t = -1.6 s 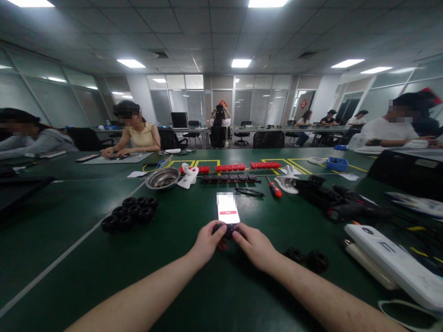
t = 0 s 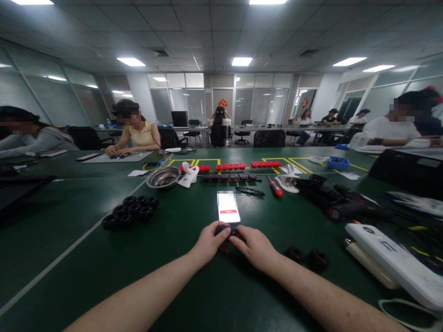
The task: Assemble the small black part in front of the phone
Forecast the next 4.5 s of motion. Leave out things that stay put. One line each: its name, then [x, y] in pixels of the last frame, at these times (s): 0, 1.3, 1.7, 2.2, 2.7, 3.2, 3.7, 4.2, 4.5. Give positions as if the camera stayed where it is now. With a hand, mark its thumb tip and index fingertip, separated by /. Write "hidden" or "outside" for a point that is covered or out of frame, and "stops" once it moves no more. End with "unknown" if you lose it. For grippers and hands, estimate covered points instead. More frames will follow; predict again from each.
right hand: [231, 238]/[233, 239] [233, 234]/[232, 233] [234, 235]/[233, 228] [234, 235]/[233, 232] [233, 234]/[234, 237] [234, 235]/[233, 236] [234, 240]/[231, 230] [234, 239]/[230, 229] [234, 233]/[234, 238]

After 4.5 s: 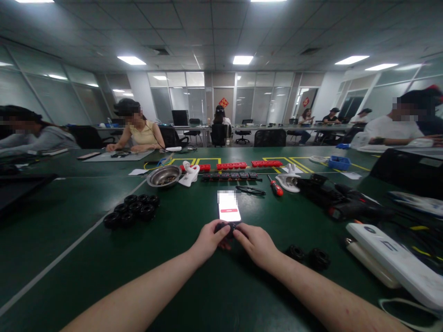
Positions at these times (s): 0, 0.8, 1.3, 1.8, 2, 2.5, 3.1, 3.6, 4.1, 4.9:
right hand: [234, 232]/[234, 237] [233, 238]/[232, 225] [232, 240]/[233, 223] [233, 235]/[233, 226] [235, 231]/[234, 237] [233, 235]/[233, 235] [234, 242]/[231, 223] [233, 236]/[233, 225] [232, 239]/[234, 221] [234, 232]/[232, 232]

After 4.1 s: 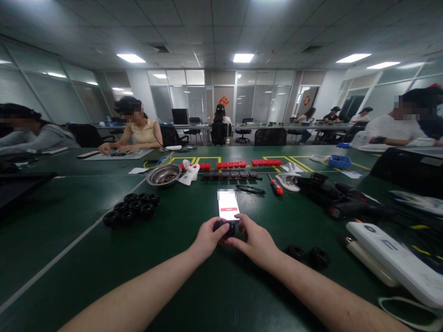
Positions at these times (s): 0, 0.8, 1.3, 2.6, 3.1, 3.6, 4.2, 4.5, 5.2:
right hand: [232, 237]/[234, 220] [234, 231]/[232, 230] [234, 231]/[233, 227] [239, 220]/[237, 221] [236, 226]/[234, 218] [239, 217]/[236, 220] [237, 227]/[236, 216] [238, 218]/[234, 220] [237, 222]/[236, 225]

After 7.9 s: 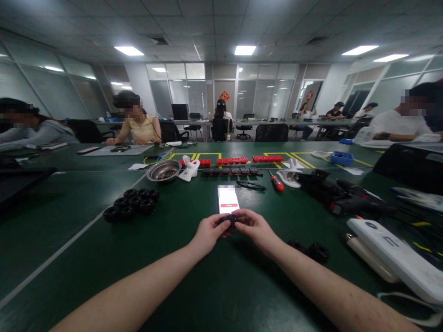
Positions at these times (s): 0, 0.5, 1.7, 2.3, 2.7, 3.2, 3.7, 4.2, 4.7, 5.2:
right hand: [234, 225]/[233, 215] [235, 221]/[237, 223] [239, 213]/[236, 220] [235, 217]/[235, 226] [236, 218]/[233, 224] [233, 227]/[232, 221] [239, 213]/[234, 216] [233, 220]/[235, 225] [237, 215]/[236, 227] [232, 223]/[234, 224]

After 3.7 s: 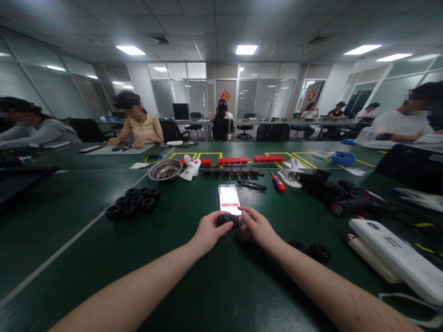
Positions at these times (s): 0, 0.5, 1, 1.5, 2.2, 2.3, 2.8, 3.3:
right hand: [240, 213]/[235, 215] [234, 219]/[236, 225] [238, 214]/[237, 226] [233, 222]/[235, 223] [235, 221]/[233, 217] [237, 218]/[234, 223] [237, 217]/[234, 224] [239, 215]/[235, 226]

